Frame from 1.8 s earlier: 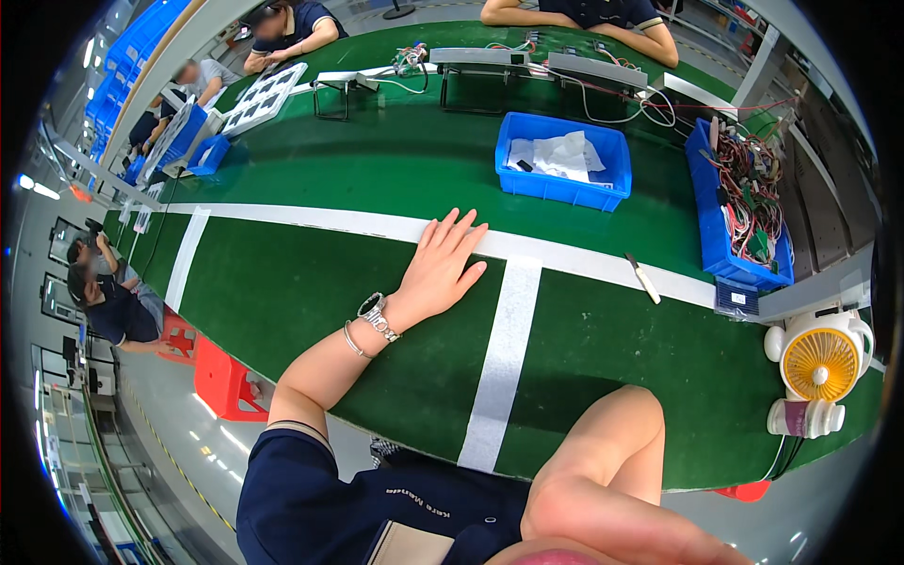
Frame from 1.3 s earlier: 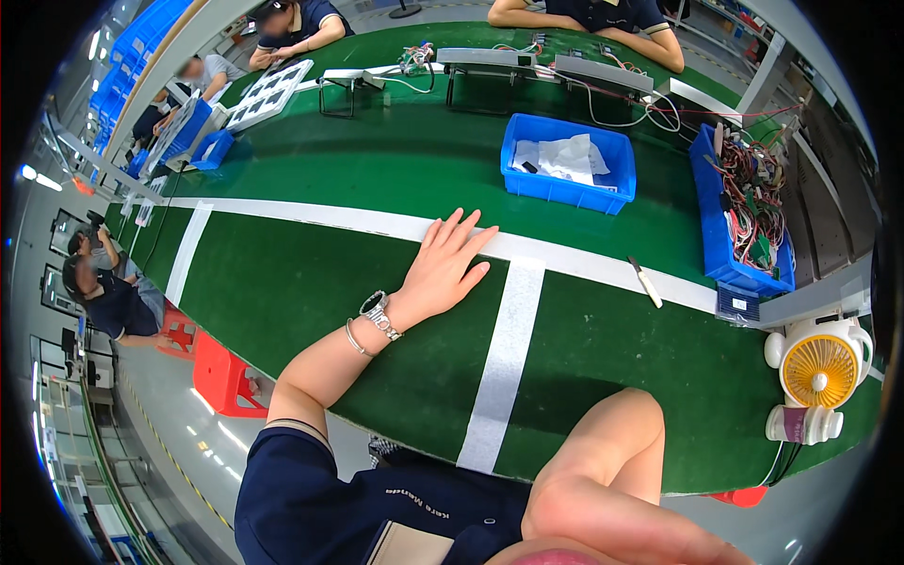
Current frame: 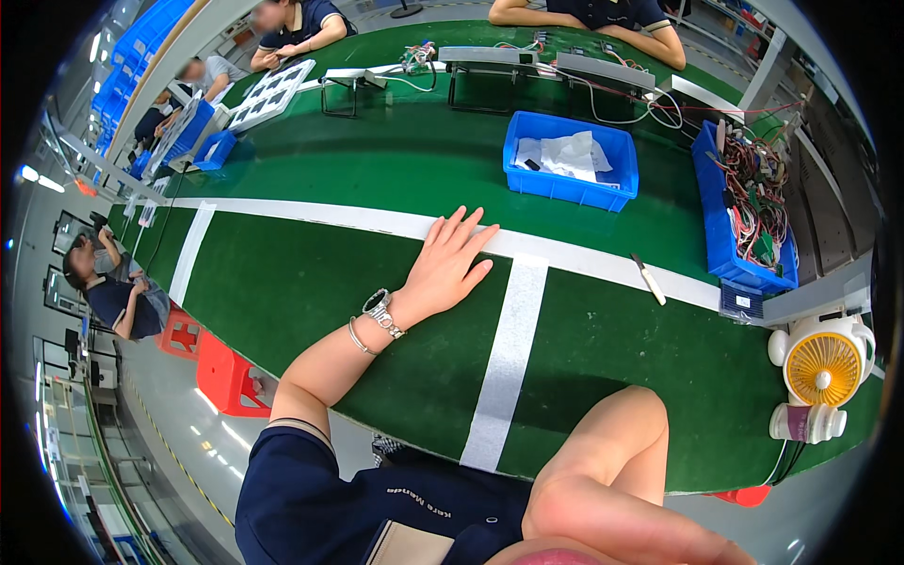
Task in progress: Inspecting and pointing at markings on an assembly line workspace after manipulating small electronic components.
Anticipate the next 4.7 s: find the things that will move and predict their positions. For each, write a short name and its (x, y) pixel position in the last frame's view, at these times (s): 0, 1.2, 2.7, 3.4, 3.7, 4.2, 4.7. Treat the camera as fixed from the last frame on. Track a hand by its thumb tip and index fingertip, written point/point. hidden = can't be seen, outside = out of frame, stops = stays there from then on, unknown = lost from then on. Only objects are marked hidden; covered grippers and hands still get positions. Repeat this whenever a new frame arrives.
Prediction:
right hand: (677, 433)/(729, 463) (666, 446)/(728, 476) (681, 448)/(737, 502) (691, 442)/(728, 483) (694, 442)/(738, 482) (705, 434)/(749, 467) (675, 437)/(726, 451)

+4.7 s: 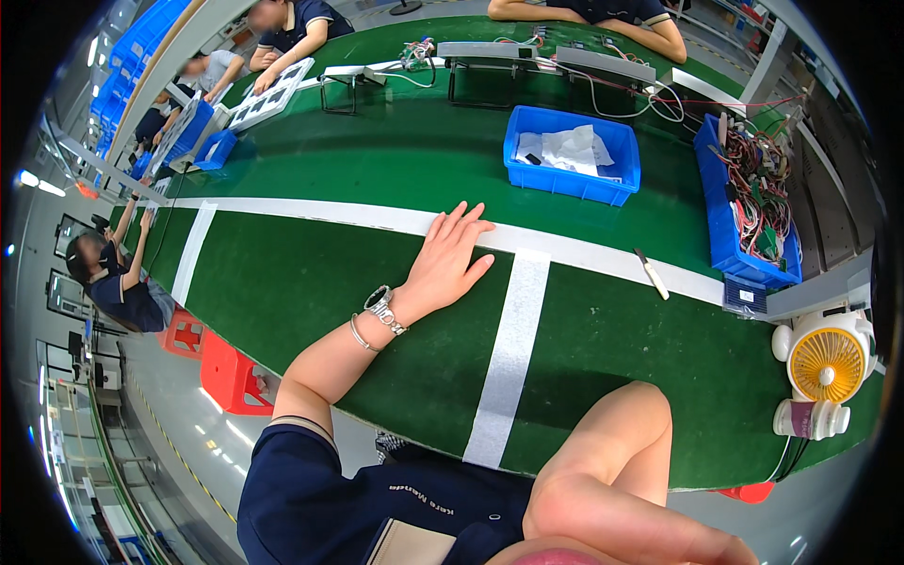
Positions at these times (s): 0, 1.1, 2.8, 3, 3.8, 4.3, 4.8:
right hand: (679, 436)/(730, 451) (684, 436)/(734, 459) (712, 438)/(764, 471) (670, 440)/(732, 458) (674, 449)/(708, 496) (682, 455)/(750, 536) (680, 458)/(738, 487)

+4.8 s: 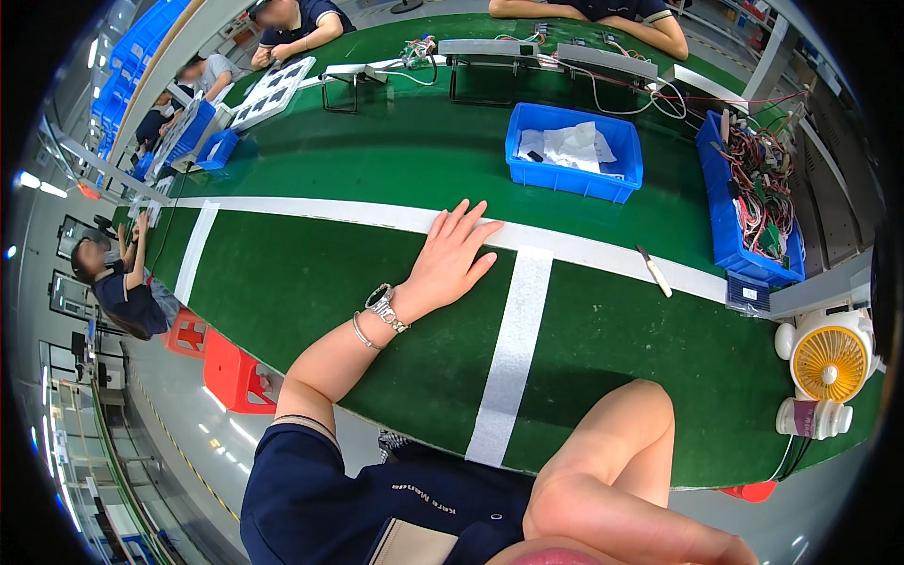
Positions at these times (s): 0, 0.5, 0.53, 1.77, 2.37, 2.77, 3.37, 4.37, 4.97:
right hand: (683, 460)/(741, 491) (694, 465)/(742, 522) (693, 464)/(743, 520) (675, 455)/(737, 492) (694, 441)/(743, 466) (667, 455)/(736, 496) (674, 455)/(731, 455) unknown

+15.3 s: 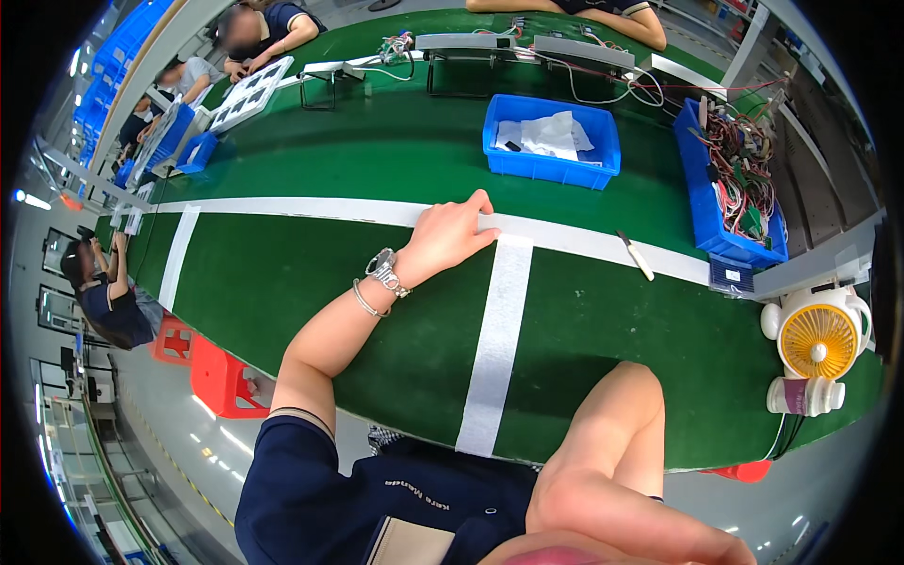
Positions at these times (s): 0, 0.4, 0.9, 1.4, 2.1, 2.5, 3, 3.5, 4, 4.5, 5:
right hand: (706, 406)/(753, 473) (684, 455)/(737, 532) (689, 452)/(732, 539) (704, 452)/(735, 518) (683, 460)/(740, 525) (697, 475)/(739, 531) (693, 468)/(735, 531) (698, 460)/(757, 513) (708, 478)/(734, 531) (731, 494)/(756, 521) (730, 480)/(739, 527)

